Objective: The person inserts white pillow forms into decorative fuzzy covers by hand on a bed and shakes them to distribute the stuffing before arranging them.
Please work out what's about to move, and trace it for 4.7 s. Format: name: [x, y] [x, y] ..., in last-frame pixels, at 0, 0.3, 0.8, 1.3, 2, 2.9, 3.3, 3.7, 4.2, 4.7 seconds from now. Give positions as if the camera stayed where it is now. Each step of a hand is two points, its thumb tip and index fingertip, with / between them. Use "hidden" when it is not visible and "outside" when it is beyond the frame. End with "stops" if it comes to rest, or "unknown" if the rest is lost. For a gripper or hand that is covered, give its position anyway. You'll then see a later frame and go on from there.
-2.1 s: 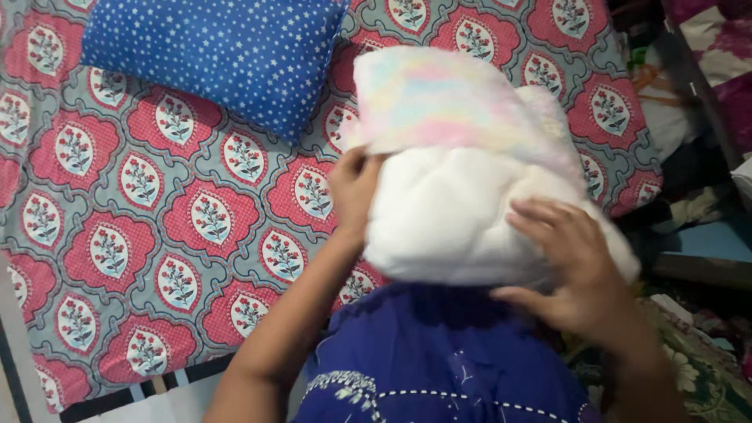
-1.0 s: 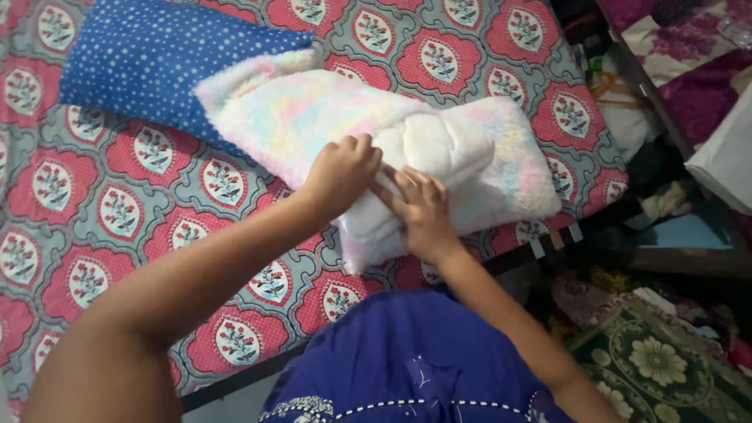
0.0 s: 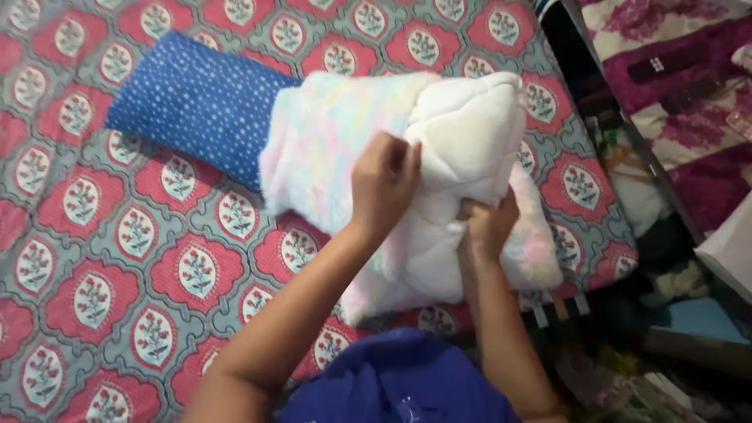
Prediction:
white quilted pillow insert: [456, 170] [443, 169] [465, 221] [476, 219] [470, 208] [459, 221] [457, 218] [454, 216] [452, 214] hidden
pink and pastel fuzzy zip cover: [341, 147] [397, 71] [433, 138] [401, 139] [409, 135] [404, 144] [418, 149] [414, 150] [419, 139] [414, 133]
left hand: [421, 148]/[404, 159] [396, 94]/[386, 88] [405, 177]/[405, 174] [391, 180]/[394, 205] [422, 207]/[427, 190] [477, 184]/[472, 184] [498, 215]/[493, 214] [404, 246]/[409, 225] [376, 227]/[356, 217] [377, 225]/[369, 227]
right hand: [465, 202]/[482, 171] [478, 208]/[497, 207] [420, 263]/[452, 213] [409, 207]/[409, 181] [497, 231]/[505, 230] [435, 215]/[459, 206] [435, 219]/[439, 218] [485, 234]/[488, 233] [400, 226]/[396, 227] [392, 195]/[401, 189]

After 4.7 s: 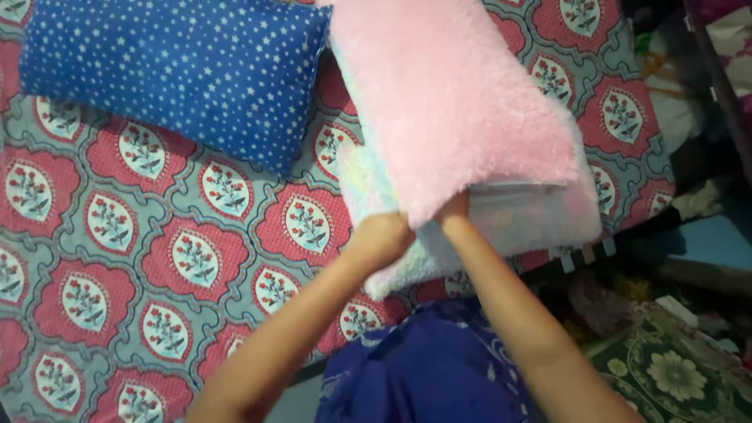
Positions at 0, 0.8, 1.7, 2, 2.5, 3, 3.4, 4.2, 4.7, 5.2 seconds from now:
white quilted pillow insert: hidden hidden [546, 318] [552, 301] [544, 241] [420, 307] [455, 359] [510, 321] [439, 351] [271, 364]
pink and pastel fuzzy zip cover: [447, 100] [449, 120] [479, 227] [482, 227] [445, 219] [364, 339] [394, 373] [411, 345] [363, 368] [250, 358]
left hand: [411, 232]/[401, 232] [397, 242]/[410, 216] [428, 296]/[440, 274] [415, 293]/[431, 281] [443, 376]/[462, 370] outside/[520, 415] [386, 306]/[388, 280] [440, 215]/[431, 203] [297, 235]/[296, 232] [130, 313]/[44, 344]
right hand: [420, 178]/[428, 169] [424, 227]/[438, 204] [502, 350]/[503, 334] [582, 281]/[601, 266] [595, 143]/[596, 134] [404, 226]/[392, 221] [412, 266]/[410, 269] [473, 225]/[490, 234] [361, 289]/[349, 293] [336, 321]/[325, 289]

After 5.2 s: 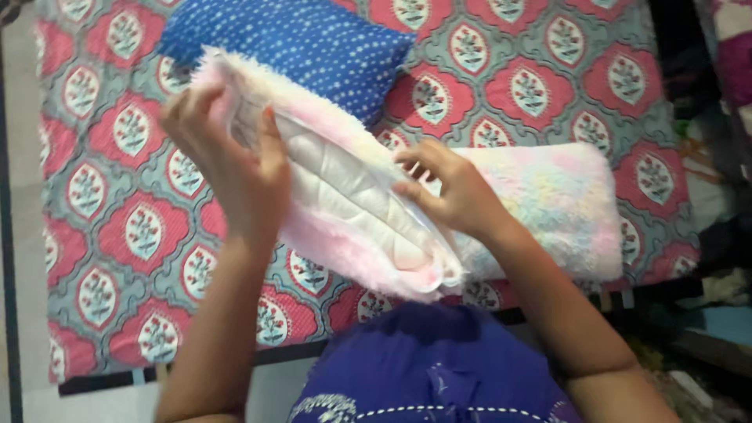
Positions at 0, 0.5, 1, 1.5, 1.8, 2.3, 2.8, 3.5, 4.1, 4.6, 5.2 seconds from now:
white quilted pillow insert: [341, 194] [289, 254] [338, 196] [369, 161] [401, 157] [389, 201] [417, 175] [404, 225] [415, 265] [408, 210] [406, 205]
pink and pastel fuzzy zip cover: [329, 182] [278, 239] [327, 228] [358, 210] [368, 213] [341, 212] [383, 198] [361, 214] [369, 233] [371, 215] [370, 211]
left hand: [270, 113]/[232, 93] [206, 223]/[180, 243] [220, 108]/[219, 127] [335, 142]/[326, 146] [335, 133]/[337, 142] [352, 151]/[352, 172] [327, 110]/[336, 131] [327, 74]/[341, 60] [347, 77]/[357, 85] [362, 64]/[364, 71] [359, 44]/[359, 59]
right hand: [392, 186]/[393, 157] [306, 207]/[300, 195] [367, 149]/[360, 144] [366, 224]/[372, 164] [373, 188]/[371, 167] [326, 218]/[327, 206] [437, 131]/[463, 119] [375, 156]/[389, 150] [372, 122]/[379, 131] [375, 73]/[376, 67] [368, 81]/[371, 79]

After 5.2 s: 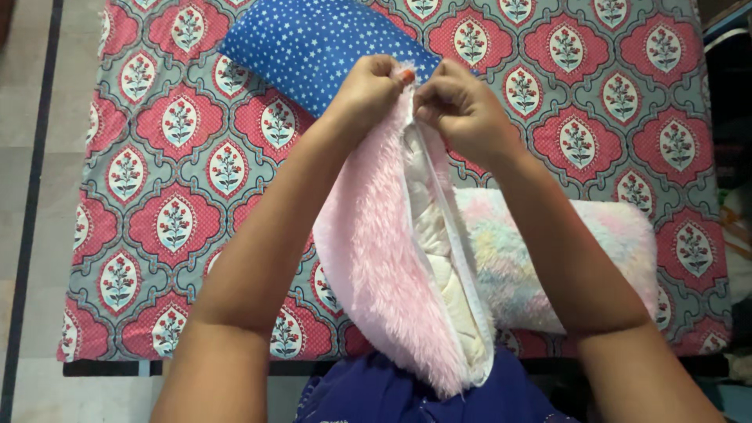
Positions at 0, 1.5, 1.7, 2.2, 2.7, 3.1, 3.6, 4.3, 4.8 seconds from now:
white quilted pillow insert: [435, 241] [426, 272] [405, 304] [417, 283] [404, 260] [411, 255] [415, 264] [392, 294] hidden
pink and pastel fuzzy zip cover: [397, 241] [392, 235] [381, 237] [384, 232] [363, 225] [366, 226] [371, 223] [357, 183] [371, 181]
left hand: [413, 72]/[410, 87] [403, 148]/[396, 146] [390, 173]/[387, 162] [391, 166]/[378, 155] [388, 115]/[417, 92] [408, 125]/[411, 118] [405, 106]/[412, 108] unknown
right hand: [419, 114]/[422, 113] [426, 167]/[422, 163] [400, 185]/[397, 178] [407, 153]/[414, 126] [407, 137]/[412, 126] [418, 127]/[421, 120] [412, 144]/[421, 140] [393, 261]/[395, 251] [375, 319]/[376, 301]

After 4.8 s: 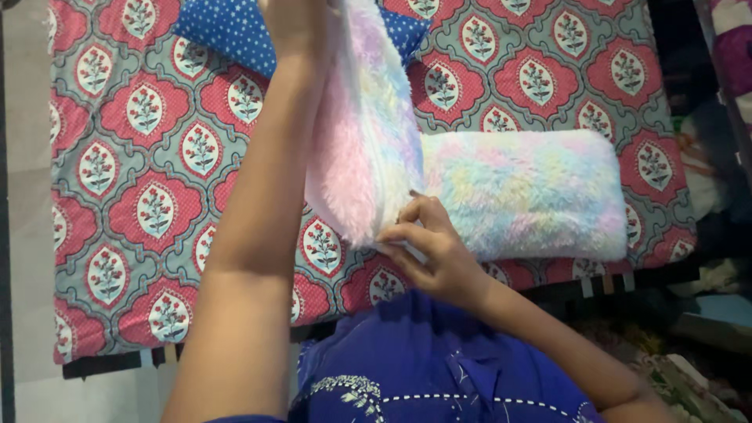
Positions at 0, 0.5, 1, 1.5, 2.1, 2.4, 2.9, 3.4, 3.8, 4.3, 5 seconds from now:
pink and pastel fuzzy zip cover: [362, 129] [280, 204] [249, 236] [291, 201] [295, 189] [292, 192] [294, 202] [294, 202] [294, 202] [307, 200] [190, 205]
pastel fuzzy pillow: [519, 196] [519, 196] [519, 196] [519, 196] [519, 196] [519, 196] [519, 196] [515, 188] [530, 194] [514, 200] [410, 325]
left hand: [341, 8]/[337, 5] [267, 234]/[174, 210] [133, 281]/[138, 270] [269, 195]/[249, 182] [285, 211]/[265, 192] [285, 217]/[265, 196] [278, 211]/[264, 190] [312, 225]/[263, 205] [319, 223]/[271, 203] [258, 253]/[249, 238] [152, 261]/[165, 256]
right hand: [387, 260]/[386, 243] [416, 234]/[409, 229] [372, 203]/[367, 204] [344, 185]/[351, 165] [323, 196]/[328, 171] [321, 194]/[327, 169] [381, 235]/[387, 211] [425, 227]/[422, 224] [435, 229]/[423, 222] [463, 224]/[447, 206] [363, 333]/[365, 305]

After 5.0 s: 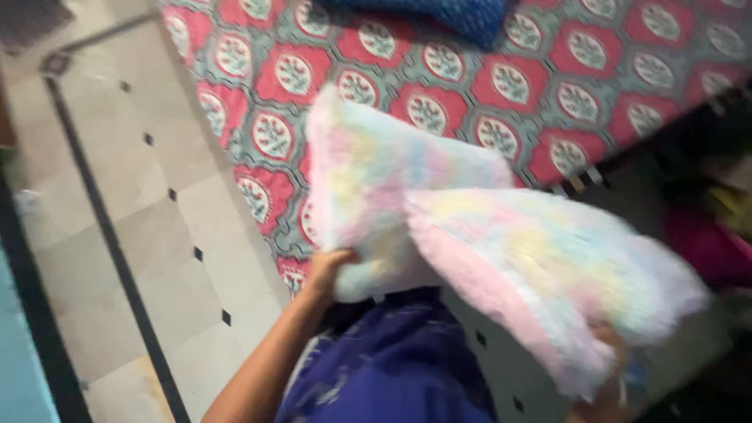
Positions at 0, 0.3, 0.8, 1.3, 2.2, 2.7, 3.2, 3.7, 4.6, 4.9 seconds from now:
pink and pastel fuzzy zip cover: [394, 188] [290, 270] [276, 318] [263, 214] outside outside outside outside stops
pastel fuzzy pillow: [552, 270] [484, 327] [469, 296] [466, 246] [420, 51] [341, 92] [311, 83] [315, 109] hidden hidden
left hand: [353, 257]/[356, 250] [248, 326]/[253, 324] [264, 343]/[274, 345] [236, 182]/[245, 192] outside [196, 89]/[195, 106] [171, 97]/[158, 122] [239, 119]/[238, 113] outside [318, 20]/outside
right hand: [604, 268]/[583, 244] [551, 316]/[542, 291] [472, 325]/[479, 302] [438, 252]/[453, 236] [375, 92]/[377, 79] [334, 142]/[341, 140] [308, 126]/[323, 115] [326, 160]/[322, 161] outside outside

